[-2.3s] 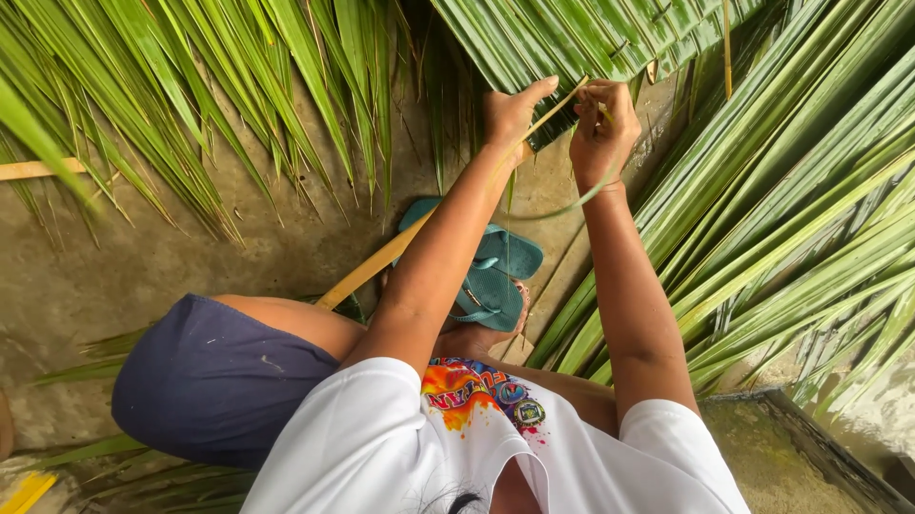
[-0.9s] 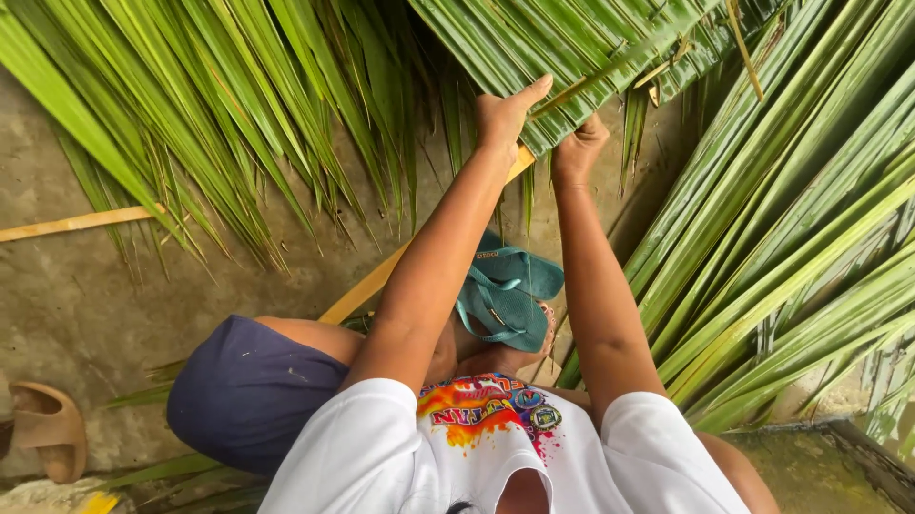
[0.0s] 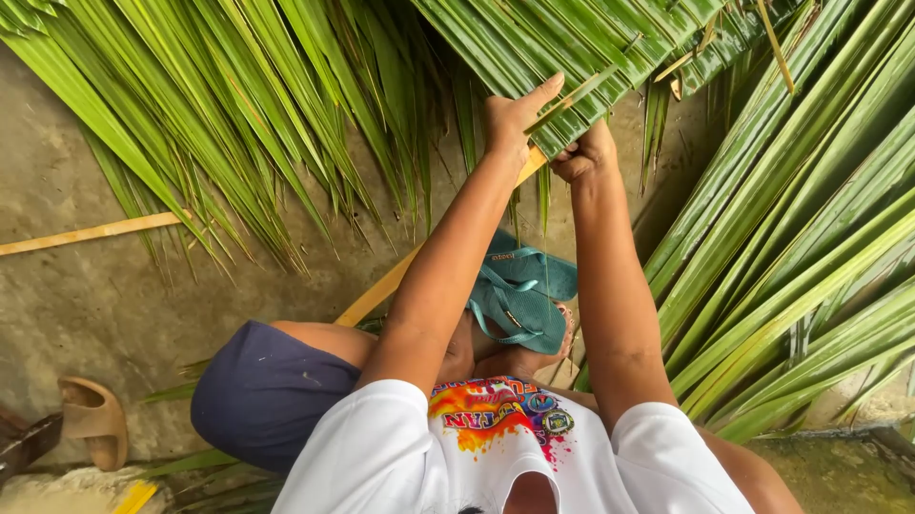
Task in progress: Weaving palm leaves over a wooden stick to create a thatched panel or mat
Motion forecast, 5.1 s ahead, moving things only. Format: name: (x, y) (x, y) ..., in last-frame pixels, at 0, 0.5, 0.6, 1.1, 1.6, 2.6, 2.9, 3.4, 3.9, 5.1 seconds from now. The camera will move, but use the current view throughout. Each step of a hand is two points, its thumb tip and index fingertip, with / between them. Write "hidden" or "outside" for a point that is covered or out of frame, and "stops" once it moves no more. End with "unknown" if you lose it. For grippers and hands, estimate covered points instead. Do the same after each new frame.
stitched palm leaf panel: (565, 50) (570, 54) (570, 54) (571, 47) (563, 44) (585, 54) (579, 60) (566, 59) (552, 53) (575, 51)
thin green stitching strip: (579, 93) (572, 104) (572, 101) (574, 103) (578, 110) (617, 130) (500, 201) (606, 94) (610, 64) (576, 62)
flat wooden stick: (379, 290) (383, 294) (383, 295) (385, 294) (394, 288) (403, 295) (402, 293) (407, 295) (404, 288) (395, 289)
left hand: (556, 82)/(550, 94) (558, 88)/(551, 97) (559, 87)/(551, 98) (559, 87)/(553, 101) (561, 92)/(550, 105) (578, 99)/(566, 140) (585, 107)/(554, 124) (578, 111)/(560, 133) (572, 106)/(559, 129) (568, 98)/(561, 122)
right hand: (561, 116)/(557, 126) (566, 105)/(562, 122) (567, 105)/(564, 123) (567, 109)/(566, 129) (607, 134)/(601, 136) (520, 162)/(534, 186) (455, 235)/(481, 257) (619, 50)/(655, 16) (611, 7)/(605, 7) (561, 154)/(568, 137)

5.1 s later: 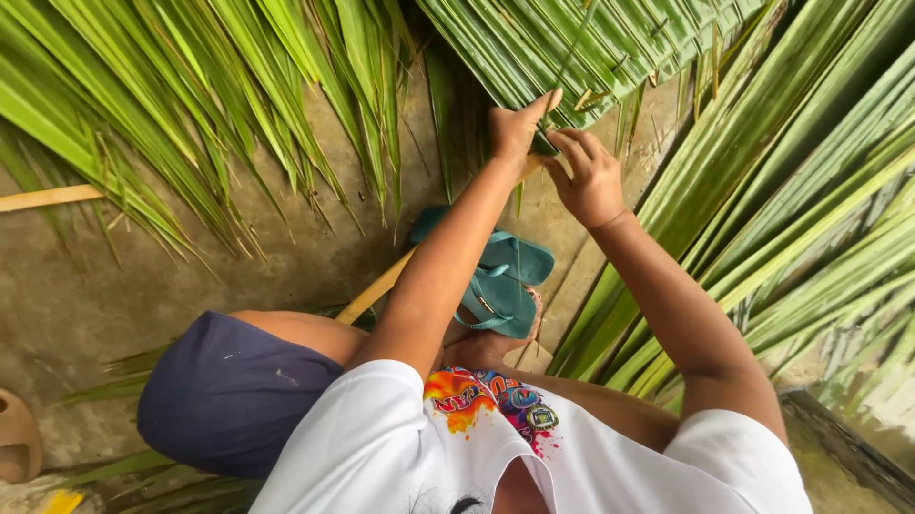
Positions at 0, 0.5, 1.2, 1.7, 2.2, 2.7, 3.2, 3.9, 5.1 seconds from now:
stitched palm leaf panel: (572, 50) (563, 56) (564, 55) (575, 49) (551, 46) (549, 34) (586, 27) stops
thin green stitching strip: (568, 60) (571, 71) (505, 78) (552, 71) (612, 82) stops
pair of long dark green palm leaves: hidden hidden hidden hidden hidden (739, 176) (727, 152) (729, 175) (813, 166)
flat wooden stick: (376, 291) (379, 295) (378, 298) (384, 293) (382, 295) (502, 205) (523, 203) stops
left hand: (553, 95)/(544, 119) (552, 100)/(538, 131) (551, 106)/(546, 106) (550, 86)/(527, 127) (534, 99)/(537, 97) (533, 112)/(536, 111) (476, 174)/(456, 173) (763, 220)/(811, 204) (818, 130)/(825, 101)
right hand: (547, 152)/(554, 136) (536, 159)/(539, 163) (506, 164)/(510, 191) (504, 193)/(505, 200) (562, 80)/(559, 58) (788, 155)/(783, 136) (706, 150)/(731, 144) (737, 148)/(772, 138) (779, 205)/(808, 207)

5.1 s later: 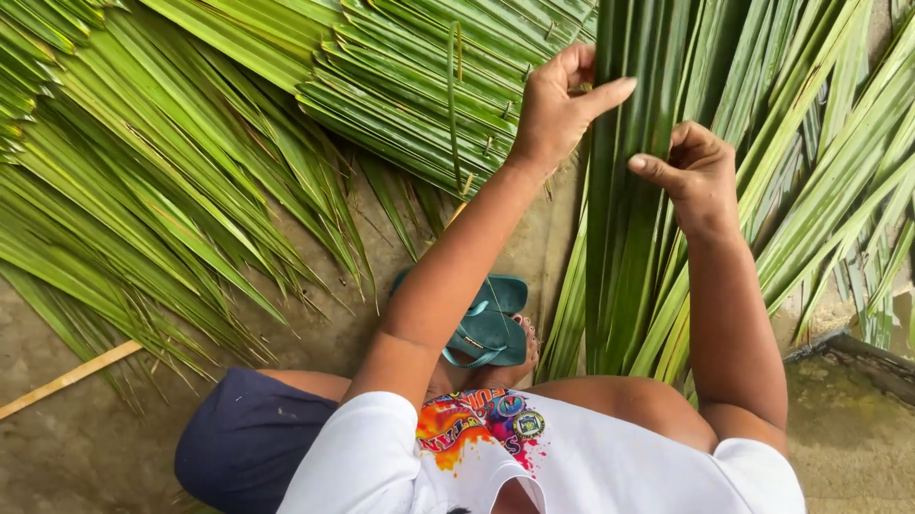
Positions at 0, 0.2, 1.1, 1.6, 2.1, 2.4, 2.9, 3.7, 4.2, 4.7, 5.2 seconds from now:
stitched palm leaf panel: (436, 86) (436, 86) (436, 86) (436, 86) (436, 86) (436, 86) (436, 86) (436, 86) (436, 86) (464, 95) (476, 81)
pair of long dark green palm leaves: (636, 121) (631, 122) (601, 135) (601, 131) (586, 133) (417, 160) (434, 211) (456, 208) (453, 208) (478, 187) (496, 174)
flat wooden stick: (457, 214) (457, 214) (457, 214) (457, 214) (457, 214) (457, 214) (457, 214) (457, 214) (457, 214) (462, 238) (470, 220)
left hand: (625, 93)/(618, 69) (600, 120)/(596, 76) (607, 119)/(599, 116) (610, 116)/(598, 110) (600, 103)/(577, 107) (455, 222)/(438, 194) (418, 183)/(400, 194) (425, 184)/(403, 209) (452, 183)/(429, 205) (481, 171)/(471, 187) (492, 154)/(477, 177)
right hand: (643, 161)/(665, 155) (664, 142)/(692, 123) (598, 184)/(616, 173) (593, 174)/(621, 177) (590, 207)/(606, 202) (560, 248)/(558, 217) (476, 252)/(486, 250) (476, 219)/(484, 213) (466, 221)/(478, 214) (492, 214)/(508, 202) (513, 187)/(522, 176)

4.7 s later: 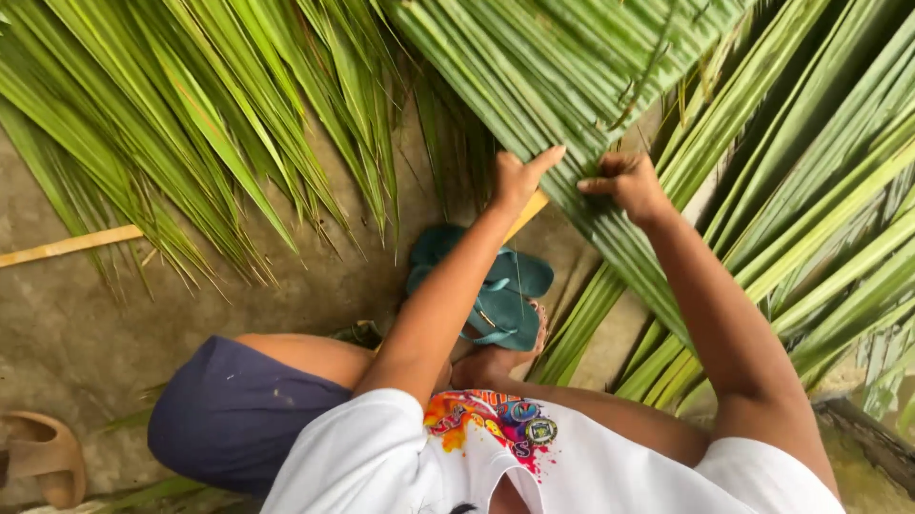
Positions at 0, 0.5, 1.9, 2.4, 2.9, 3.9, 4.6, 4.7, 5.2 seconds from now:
stitched palm leaf panel: (593, 57) (612, 53) (687, 108) (698, 111) (703, 105) (728, 147) (688, 125) (677, 126) (668, 98)
pair of long dark green palm leaves: (565, 164) (586, 155) (575, 161) (574, 153) (580, 159) (568, 150) (508, 92) (508, 96) (500, 88)
flat wooden stick: (528, 213) (543, 198) (546, 194) (548, 197) (552, 191) (535, 219) (524, 219) (540, 204) (547, 193)
left hand: (573, 147)/(550, 160) (592, 133)/(563, 152) (561, 130)/(537, 155) (567, 133)/(544, 162) (564, 128)/(532, 154) (567, 128)/(561, 177) (536, 116)/(539, 120) (564, 135)/(563, 129) (561, 138)/(557, 141)
right hand: (570, 197)/(592, 191) (596, 173)/(609, 164) (573, 177)/(602, 157) (569, 165)/(602, 156) (570, 159)/(604, 157) (578, 139)/(584, 141) (578, 139)/(580, 135) (577, 141)/(581, 136) (579, 132)/(569, 132)

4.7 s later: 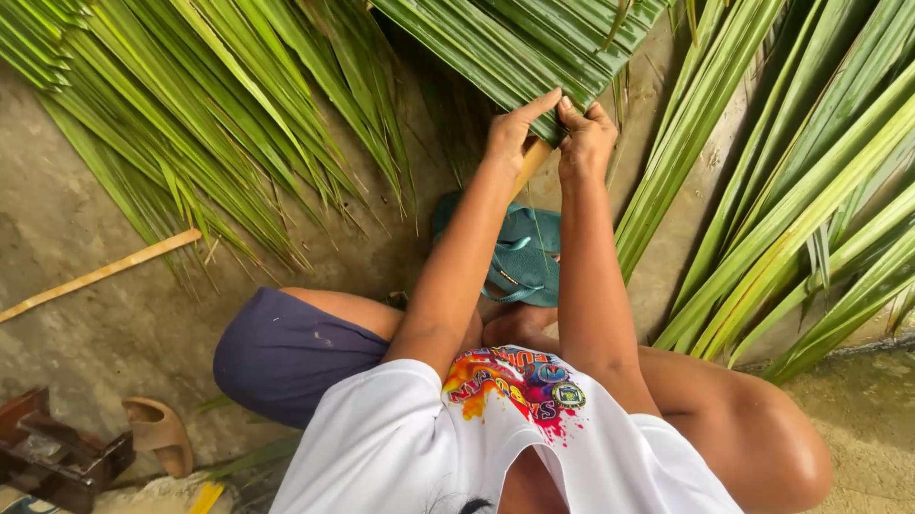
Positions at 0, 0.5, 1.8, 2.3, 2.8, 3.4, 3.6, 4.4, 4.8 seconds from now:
stitched palm leaf panel: (565, 40) (558, 35) (541, 31) (539, 35) (542, 29) (537, 28) (538, 25) (553, 17) (558, 21)
pair of long dark green palm leaves: (486, 69) (479, 62) (481, 61) (480, 59) (482, 54) (476, 55) (477, 53) (482, 51) (487, 57)
flat wooden stick: (528, 168) (535, 159) (533, 159) (537, 157) (539, 157) (538, 152) (538, 147) (541, 154) (551, 151)
left hand: (548, 95)/(550, 90) (547, 99)/(545, 104) (550, 91)/(550, 101) (555, 83)/(553, 109) (553, 92)/(549, 94) (557, 85)/(546, 89) (549, 83)/(536, 105) (578, 85)/(544, 112) (567, 90)/(539, 110)
right hand: (565, 100)/(569, 93) (569, 90)/(561, 93) (553, 147)/(541, 149) (562, 140)/(544, 148) (579, 130)/(581, 121) (581, 109)/(580, 89) (559, 140)/(553, 136) (563, 140)/(558, 141) (583, 92)/(596, 99)

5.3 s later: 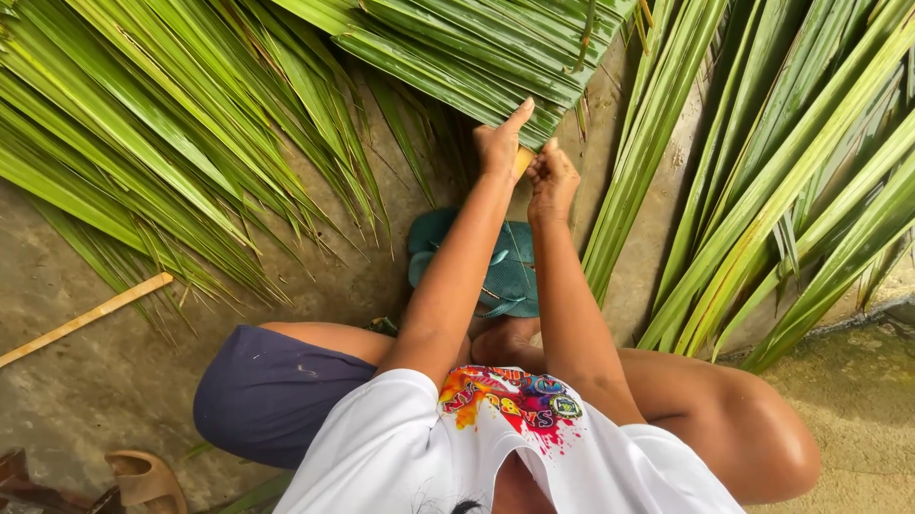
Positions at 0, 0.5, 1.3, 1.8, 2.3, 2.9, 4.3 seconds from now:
stitched palm leaf panel: (515, 43) (518, 44) (511, 44) (516, 41) (512, 42) (537, 38) (525, 27)
flat wooden stick: (522, 166) (521, 170) (520, 165) (524, 162) (517, 170) (517, 167) (396, 319)
left hand: (534, 101)/(513, 123) (547, 97)/(522, 119) (534, 99)/(513, 123) (535, 103)/(529, 110) (533, 109)/(525, 113) (533, 105)/(529, 107) (520, 97)/(520, 100)
right hand: (550, 141)/(543, 141) (555, 132)/(553, 123) (532, 152)/(531, 149) (549, 147)/(541, 143) (567, 99)/(562, 101) (544, 83)/(563, 100) (542, 64)/(564, 81)

